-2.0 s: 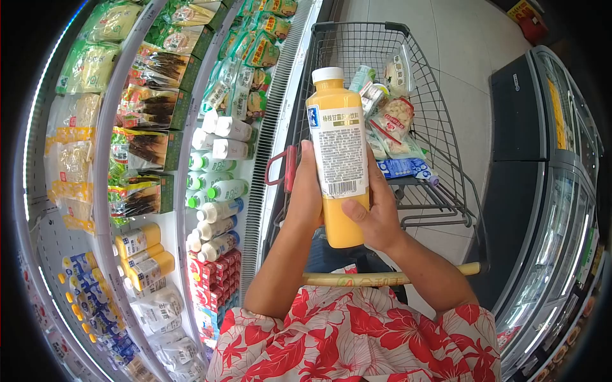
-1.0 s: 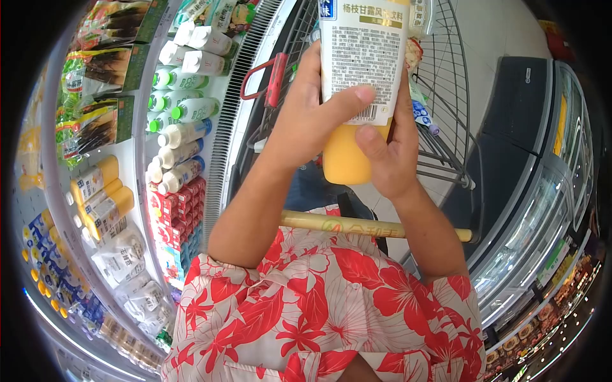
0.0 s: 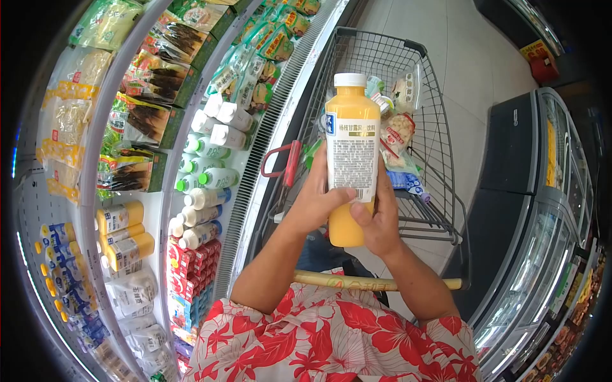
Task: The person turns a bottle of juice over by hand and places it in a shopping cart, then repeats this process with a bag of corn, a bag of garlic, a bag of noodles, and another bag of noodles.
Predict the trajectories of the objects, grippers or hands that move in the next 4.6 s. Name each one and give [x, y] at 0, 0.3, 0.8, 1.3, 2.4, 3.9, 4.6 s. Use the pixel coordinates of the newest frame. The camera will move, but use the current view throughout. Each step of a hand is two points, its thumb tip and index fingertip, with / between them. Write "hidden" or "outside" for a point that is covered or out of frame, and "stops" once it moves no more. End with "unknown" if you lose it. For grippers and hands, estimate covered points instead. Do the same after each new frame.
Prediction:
yellow juice bottle with white cap: [351, 160] [352, 159] [353, 158] [353, 158] [349, 160] [339, 152] [319, 150]
left hand: [350, 193]/[342, 139] [351, 193]/[346, 140] [351, 192]/[346, 138] [351, 189]/[346, 138] [343, 171]/[340, 147] [345, 163]/[327, 128] [280, 142]/[303, 110]
right hand: [352, 204]/[378, 154] [354, 202]/[378, 154] [355, 202]/[379, 154] [353, 203]/[378, 154] [348, 206]/[375, 156] [334, 213]/[355, 151] [309, 230]/[324, 160]

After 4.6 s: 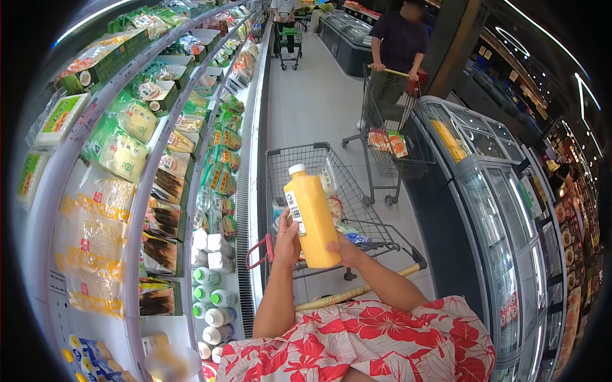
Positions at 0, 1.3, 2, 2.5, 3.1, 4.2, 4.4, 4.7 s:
yellow juice bottle with white cap: [312, 218] [414, 208] [462, 279] [517, 249] hidden [586, 216] [569, 212] [517, 190]
left hand: [295, 220]/[294, 206] [424, 288]/[390, 83] [504, 338]/[505, 221] [522, 306]/[539, 171] unknown
right hand: [327, 246]/[314, 224] [407, 211]/[339, 162] [441, 299]/[428, 236] [472, 316]/[524, 218] unknown

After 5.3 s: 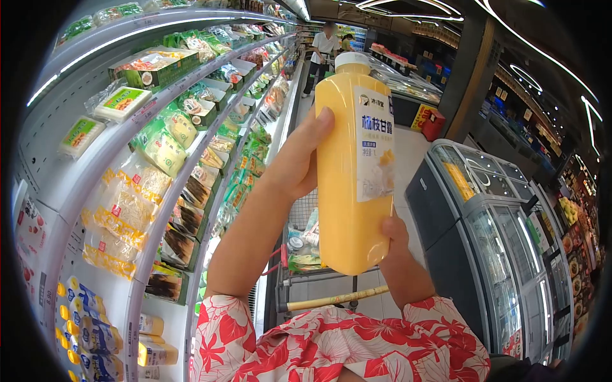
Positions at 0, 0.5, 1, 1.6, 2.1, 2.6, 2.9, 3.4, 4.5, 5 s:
yellow juice bottle with white cap: [355, 164] [347, 174] [353, 182] [352, 206] [366, 205] [364, 207] [368, 208] [370, 208] [373, 209] [353, 210]
left hand: [325, 107]/[357, 101] [343, 135]/[345, 114] [336, 143]/[340, 123] [313, 193]/[350, 140] [359, 231]/[342, 162] [374, 219]/[344, 162] [366, 211]/[346, 164] [369, 198]/[352, 167] [383, 237]/[360, 166] [364, 196]/[352, 171]
right hand: [386, 219]/[351, 179] [393, 213]/[340, 197] [392, 245]/[338, 213] [389, 250]/[341, 270] [402, 237]/[352, 241] [395, 238]/[348, 245] [397, 245]/[349, 237] [398, 241]/[354, 251] [399, 240]/[351, 237] [369, 250]/[359, 199]

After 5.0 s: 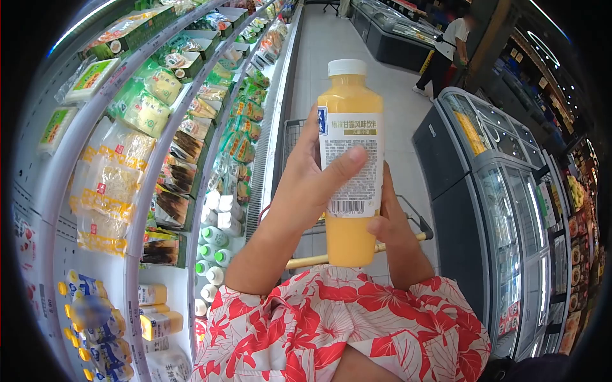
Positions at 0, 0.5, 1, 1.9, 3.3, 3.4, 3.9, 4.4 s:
yellow juice bottle with white cap: [351, 164] [354, 165] [356, 166] [361, 169] [281, 234] [260, 252] [198, 303] [164, 296]
left hand: [364, 149]/[349, 112] [345, 135]/[343, 105] [341, 130]/[345, 104] [367, 164]/[353, 111] [261, 238]/[259, 220] [241, 262]/[248, 233] [190, 309]/[181, 300] [175, 301]/[155, 305]
right hand: [370, 220]/[360, 148] [371, 219]/[362, 147] [373, 217]/[363, 147] [374, 225]/[367, 152] [295, 232]/[279, 241] [273, 245]/[262, 261] [209, 310]/[195, 293] [178, 306]/[160, 300]

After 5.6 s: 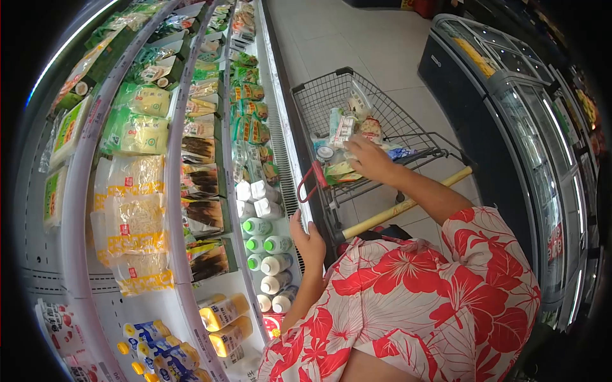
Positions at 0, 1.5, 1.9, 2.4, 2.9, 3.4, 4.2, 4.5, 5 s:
wire shopping cart: [363, 143] [366, 93] [345, 73] [328, 58] [328, 42] [328, 29] [309, 24] [303, 23] [300, 21]
left hand: [310, 224]/[299, 212] [388, 131]/[380, 119] [372, 103]/[367, 95] [353, 76]/[349, 73] [344, 57]/[341, 55] [336, 41]/[333, 40] [326, 25]/[323, 23] [318, 22]/[316, 20] [310, 19]/[308, 17]
right hand: [353, 161]/[347, 144] [413, 119]/[412, 102] [396, 92]/[394, 78] [377, 71]/[376, 61] [366, 52]/[367, 44] [358, 37]/[359, 32] [343, 23]/[342, 19] [336, 20]/[335, 15] [327, 17]/[327, 14]

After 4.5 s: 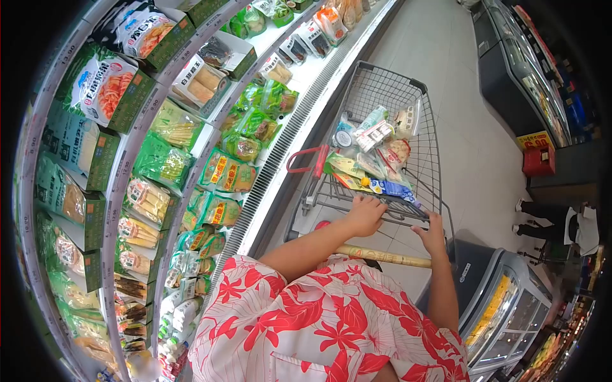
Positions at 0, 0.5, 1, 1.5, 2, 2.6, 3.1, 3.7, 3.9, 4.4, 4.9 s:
wire shopping cart: [380, 155] [384, 135] [391, 116] [396, 96] [392, 92] [386, 81] [387, 71] stops
dark food packet with white and red label: [215, 53] [215, 53] [215, 53] [215, 53] [215, 53] hidden hidden hidden hidden hidden [243, 39]
left hand: [379, 224]/[385, 209] [384, 183]/[391, 171] [396, 147]/[401, 137] [400, 108]/[404, 102] [367, 98]/[365, 98] [273, 53]/[271, 52] [224, 43]/[219, 43] [198, 40]/[192, 44] [200, 45]/[194, 49] [224, 25]/[218, 28] [249, 47]/[232, 42]
right hand: [413, 229]/[426, 213] [417, 195]/[428, 181] [427, 164]/[434, 153] [430, 135]/[435, 121] [363, 103]/[362, 93] [324, 65]/[322, 60] [234, 46]/[234, 47] [214, 32]/[213, 22] [206, 31]/[207, 21] [214, 31]/[218, 17] [247, 33]/[250, 19]

